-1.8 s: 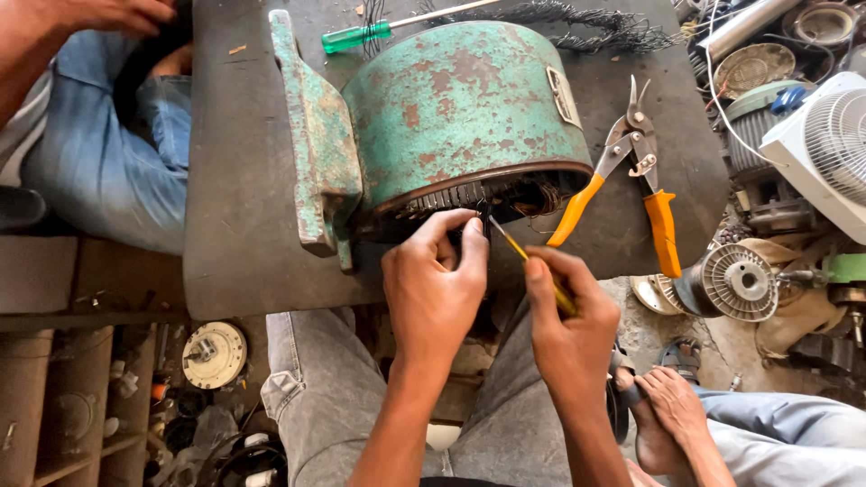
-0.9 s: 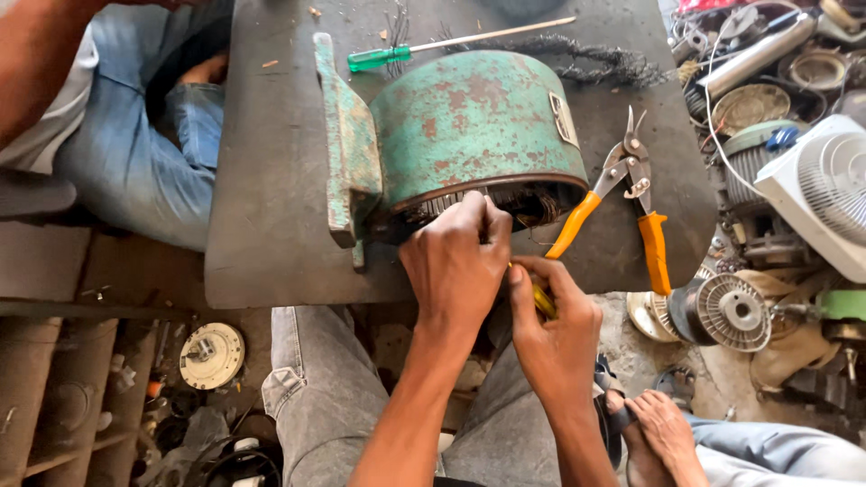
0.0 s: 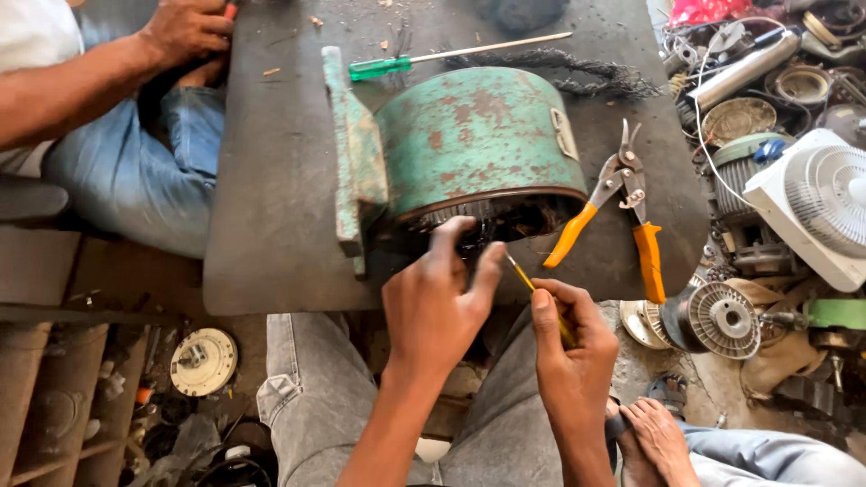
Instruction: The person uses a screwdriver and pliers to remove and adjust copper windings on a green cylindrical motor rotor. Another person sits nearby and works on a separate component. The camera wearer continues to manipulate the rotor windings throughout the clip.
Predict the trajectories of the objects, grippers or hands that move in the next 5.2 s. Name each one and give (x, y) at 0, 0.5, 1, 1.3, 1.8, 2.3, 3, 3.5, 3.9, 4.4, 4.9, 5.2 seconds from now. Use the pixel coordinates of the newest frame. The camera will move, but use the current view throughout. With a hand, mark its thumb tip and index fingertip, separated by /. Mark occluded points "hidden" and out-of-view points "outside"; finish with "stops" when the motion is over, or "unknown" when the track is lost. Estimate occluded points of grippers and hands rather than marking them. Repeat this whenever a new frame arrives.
small yellow screwdriver: (544, 300) (546, 329) (543, 349) (516, 337) hidden hidden hidden (289, 179) (293, 175) (293, 175) (295, 179) (296, 182)
red-handled pliers: hidden hidden (233, 123) (233, 123) (233, 123) (300, 277) (492, 328) (476, 300) (471, 296) (463, 289) (473, 294) (475, 292)
left hand: (492, 244)/(471, 239) (485, 213)/(476, 232) (468, 205)/(466, 213) (451, 310)/(451, 304) (279, 191)/(244, 186) (307, 329)/(296, 310) (263, 240)/(252, 267) (300, 166)/(289, 181) (302, 165)/(294, 172) (305, 164)/(296, 174) (306, 168)/(297, 176) (309, 171)/(298, 178)
right hand: (539, 298)/(538, 288) (545, 329)/(544, 316) (542, 350)/(543, 338) (519, 355)/(522, 333) (437, 384)/(440, 365) (389, 383)/(379, 359) (500, 392)/(497, 322) (491, 364)/(476, 290) (475, 357)/(469, 285) (452, 318)/(478, 272) (487, 319)/(469, 281) (478, 310)/(474, 281)

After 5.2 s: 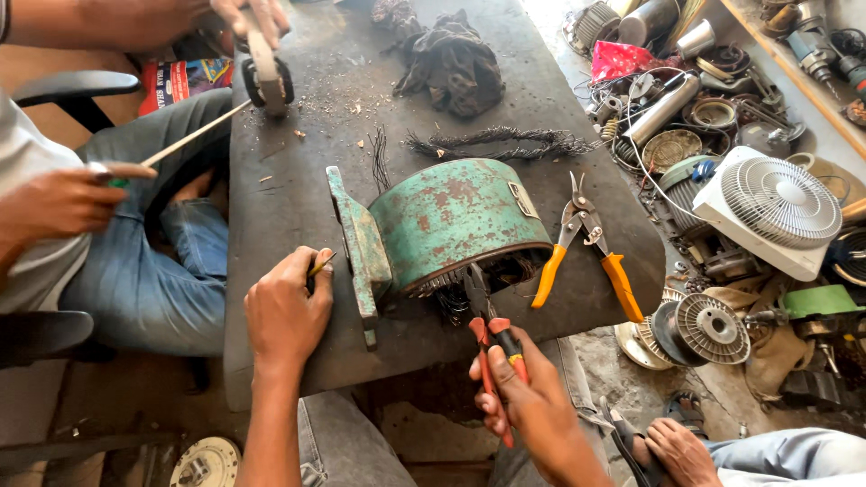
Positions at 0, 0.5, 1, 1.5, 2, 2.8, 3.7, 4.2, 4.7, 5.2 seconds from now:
red-handled pliers: (491, 335) (489, 328) (485, 329) (483, 324) (476, 323) (472, 320) (477, 325) (487, 318) (473, 305) (472, 292)
green cylindrical motor housing: (448, 227) (448, 227) (448, 227) (448, 227) (448, 227) (448, 227) (447, 231) (447, 225) (451, 225) (466, 241)
right hand: (495, 351)/(485, 326) (496, 345)/(480, 316) (482, 345)/(480, 320) (483, 337)/(474, 310) (476, 352)/(481, 308) (469, 345)/(476, 289) (471, 348)/(473, 298) (512, 322)/(486, 309) (464, 327)/(477, 288) (462, 335)/(476, 279)

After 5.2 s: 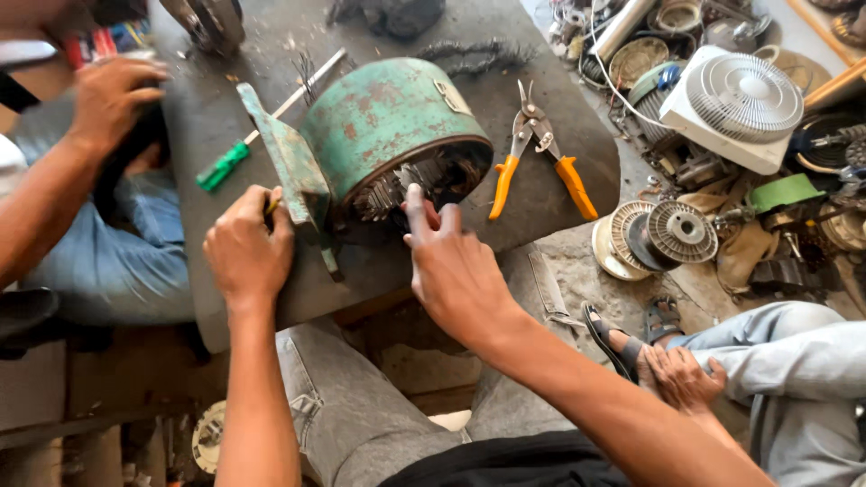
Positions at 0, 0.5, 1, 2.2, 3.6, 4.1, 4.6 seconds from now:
small yellow screwdriver: (271, 207) (273, 210) hidden (521, 324) (512, 336) (529, 317) (382, 34)
red-handled pliers: (414, 198) (442, 286) (292, 250) (139, 76) stops
green cylindrical motor housing: (388, 143) (388, 143) (388, 143) (388, 143) (388, 143) (388, 143) (384, 175)
left hand: (277, 193)/(268, 207) (281, 201)/(271, 213) (217, 339)/(250, 356) (441, 203)/(417, 185) (449, 193)/(434, 171) (348, 244)/(365, 251) (300, 103)/(311, 89)
right hand: (414, 244)/(419, 188) (458, 303)/(439, 278) (328, 339)/(297, 282) (531, 339)/(525, 322) (526, 348)/(518, 329) (535, 325)/(525, 310) (374, 46)/(384, 52)

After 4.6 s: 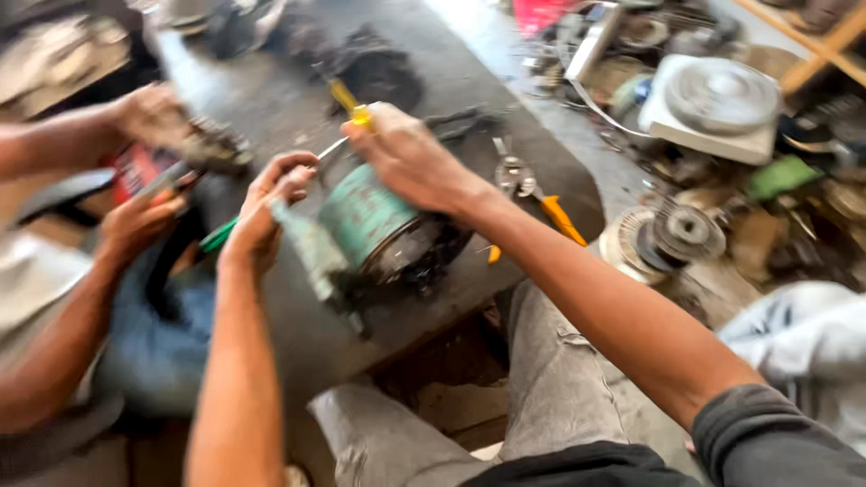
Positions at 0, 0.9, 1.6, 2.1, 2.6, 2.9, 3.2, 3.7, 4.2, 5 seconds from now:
small yellow screwdriver: (356, 112) hidden (343, 84) (358, 90) (368, 90) (367, 92) (357, 91) stops
green cylindrical motor housing: (379, 223) (353, 213) (352, 221) (359, 219) (362, 212) (364, 213) (361, 215) (357, 219) (355, 217) (362, 211)
left hand: (299, 175)/(307, 161) (302, 203)/(311, 200) (310, 190)/(325, 191) (305, 198)/(314, 189) (311, 199)/(326, 171) (321, 173)/(340, 149) (318, 184)/(336, 168) (322, 184)/(337, 168) (315, 191)/(332, 188) (313, 212)/(321, 178)
right hand: (350, 124)/(360, 124) (334, 118)/(328, 108) (335, 98)/(344, 130) (347, 97)/(353, 123) (361, 95)/(361, 113) (359, 99)/(358, 113) (347, 102)/(354, 123) (341, 103)/(354, 131) (342, 100)/(352, 125) (340, 99)/(357, 122)

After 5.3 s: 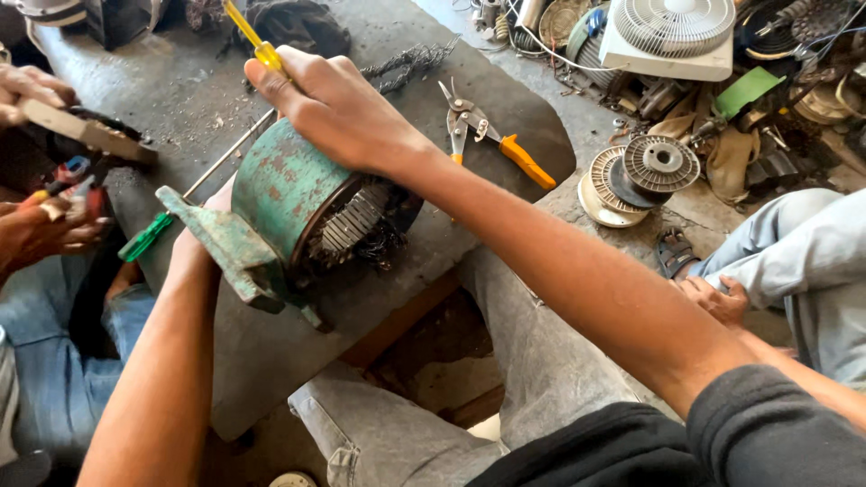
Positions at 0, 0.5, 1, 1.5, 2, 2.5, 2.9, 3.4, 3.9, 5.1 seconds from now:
small yellow screwdriver: (264, 51) (264, 54) (275, 63) (263, 54) (285, 51) (286, 60) hidden hidden hidden hidden
green cylindrical motor housing: (309, 199) (308, 199) (307, 202) (297, 200) (317, 202) (314, 204) (315, 191) (323, 186) (321, 190) (319, 194)
left hand: (258, 195)/(261, 171) (251, 179)/(262, 167) (206, 191)/(194, 178) (260, 227)/(275, 202) (250, 128)/(253, 132) (202, 142)/(218, 138) (250, 166)/(262, 159) (248, 186)/(259, 175) (263, 176)/(274, 161) (119, 154)/(159, 162)
right hand: (255, 66)/(282, 91) (253, 66)/(281, 93) (260, 71)/(282, 92) (247, 62)/(270, 92) (281, 69)/(281, 78) (279, 76)/(261, 57) (299, 79)/(296, 92) (303, 67)/(311, 115) (299, 64)/(290, 83) (372, 56)/(358, 74)

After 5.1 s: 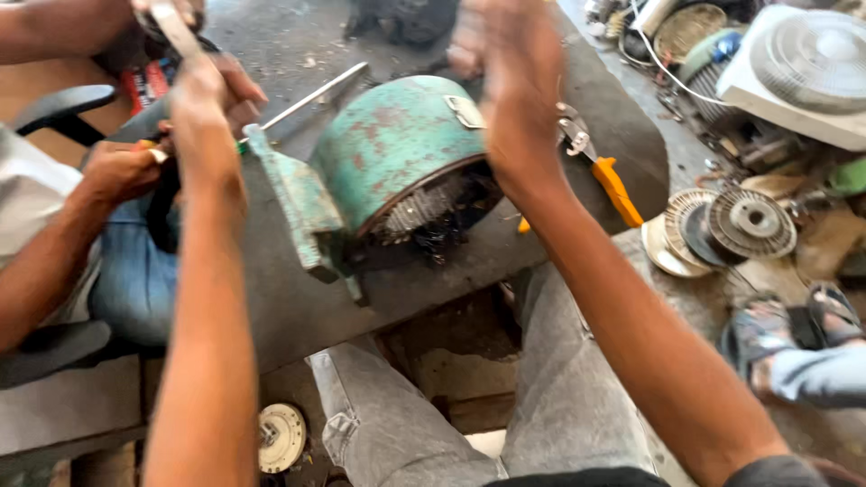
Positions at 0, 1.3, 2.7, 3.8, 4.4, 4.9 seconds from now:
small yellow screwdriver: hidden (505, 232) (493, 225) (496, 230) (491, 226) (442, 250)
green cylindrical motor housing: (399, 162) (387, 138) (390, 138) hidden (386, 143) (386, 144)
left hand: (202, 62)/(239, 80) (318, 249)/(324, 234) (316, 249)/(324, 237) unknown
right hand: (508, 22)/(483, 38) (499, 221)/(491, 216) (502, 212)/(484, 217) (498, 226)/(490, 220) (504, 217)/(486, 217) (432, 264)/(431, 233)

